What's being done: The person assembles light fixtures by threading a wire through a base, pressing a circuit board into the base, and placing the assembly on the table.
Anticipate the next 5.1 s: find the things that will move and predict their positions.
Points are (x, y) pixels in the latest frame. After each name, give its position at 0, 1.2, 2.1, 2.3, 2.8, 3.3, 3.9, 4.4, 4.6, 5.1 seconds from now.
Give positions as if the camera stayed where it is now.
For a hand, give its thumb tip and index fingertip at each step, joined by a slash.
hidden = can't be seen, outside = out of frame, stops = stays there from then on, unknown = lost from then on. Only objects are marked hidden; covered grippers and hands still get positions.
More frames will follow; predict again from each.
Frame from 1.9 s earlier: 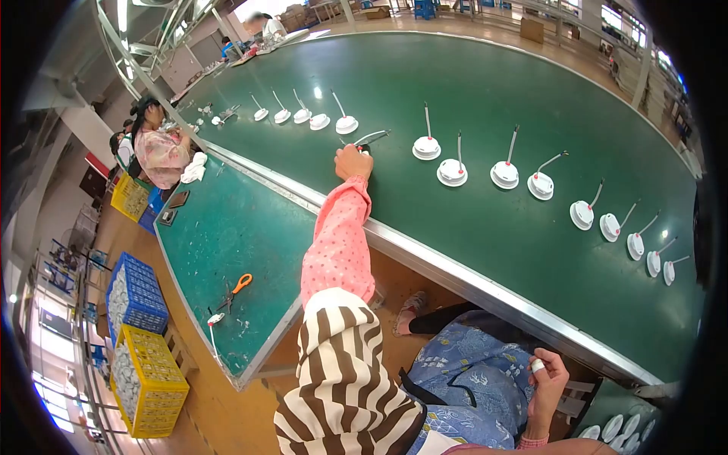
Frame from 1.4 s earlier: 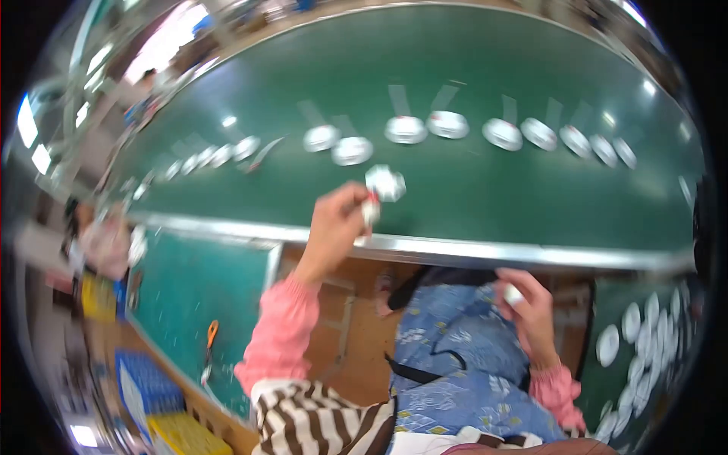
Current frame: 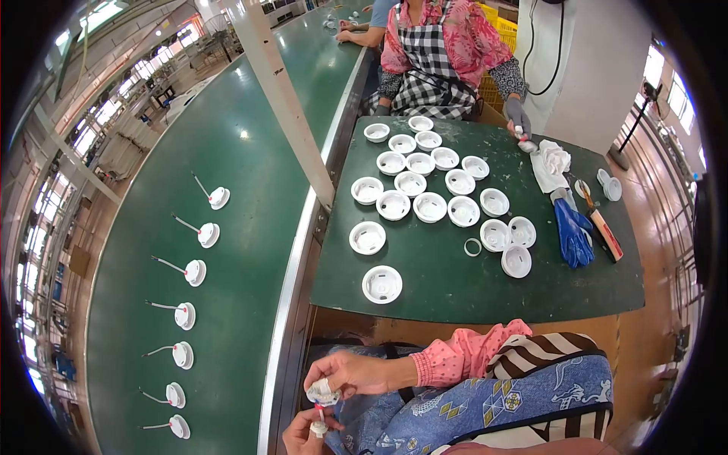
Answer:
LED circuit board with wire: (323, 392) (313, 384) outside outside (286, 447) (324, 401) (326, 380) (327, 362) (312, 372) (321, 379)
LED circuit board with wire: hidden hidden hidden hidden outside (273, 342) (391, 208) hidden hidden hidden
left hand: (323, 420)/(329, 412) (327, 431)/(337, 431) unknown
right hand: (319, 390)/(310, 391) (315, 384)/(297, 379) outside (279, 448)/(270, 448) (300, 431)/(281, 433) (321, 395)/(313, 397) (328, 383)/(323, 382) (332, 355)/(320, 354) (317, 361)/(309, 360) (324, 371)/(317, 370)

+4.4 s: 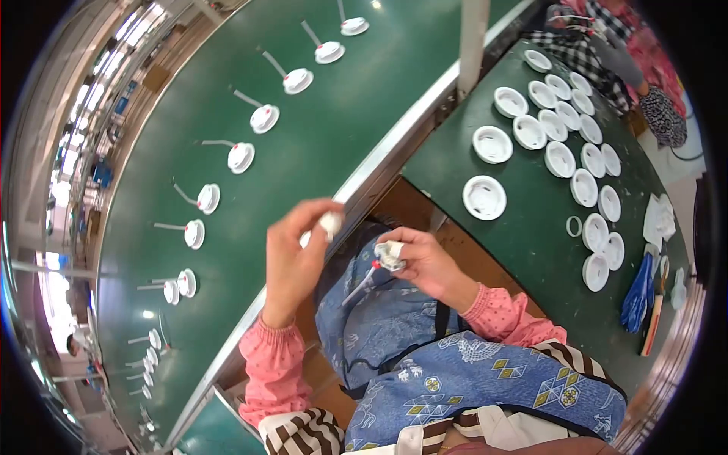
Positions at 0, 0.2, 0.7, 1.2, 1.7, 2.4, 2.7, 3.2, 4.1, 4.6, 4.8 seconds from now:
LED circuit board with wire: (390, 257) (375, 259) (380, 273) (549, 227) (568, 224) (337, 228) (288, 264) (299, 269) (307, 283) (313, 288) (312, 289)
round white plastic base: (485, 197) (485, 197) (485, 197) (485, 197) (449, 199) (266, 239) (272, 249) (295, 256) (318, 271) (322, 276) (322, 276)
left hand: (328, 224)/(336, 207) (355, 280)/(359, 268) (374, 284)/(381, 292) (406, 245)/(411, 237) (452, 226)/(436, 174) (274, 259)/(240, 226) (281, 272)/(249, 236) (301, 282)/(268, 237) (329, 295)/(291, 251) (332, 296)/(293, 258) (337, 296)/(297, 255)
right hand: (394, 251)/(381, 242) (376, 249)/(366, 243) (378, 265)/(370, 260) (555, 220)/(546, 203) (569, 219)/(567, 204) (338, 215)/(329, 199) (287, 254)/(279, 240) (319, 259)/(294, 252) (332, 275)/(302, 270) (335, 280)/(310, 277) (332, 284)/(308, 281)

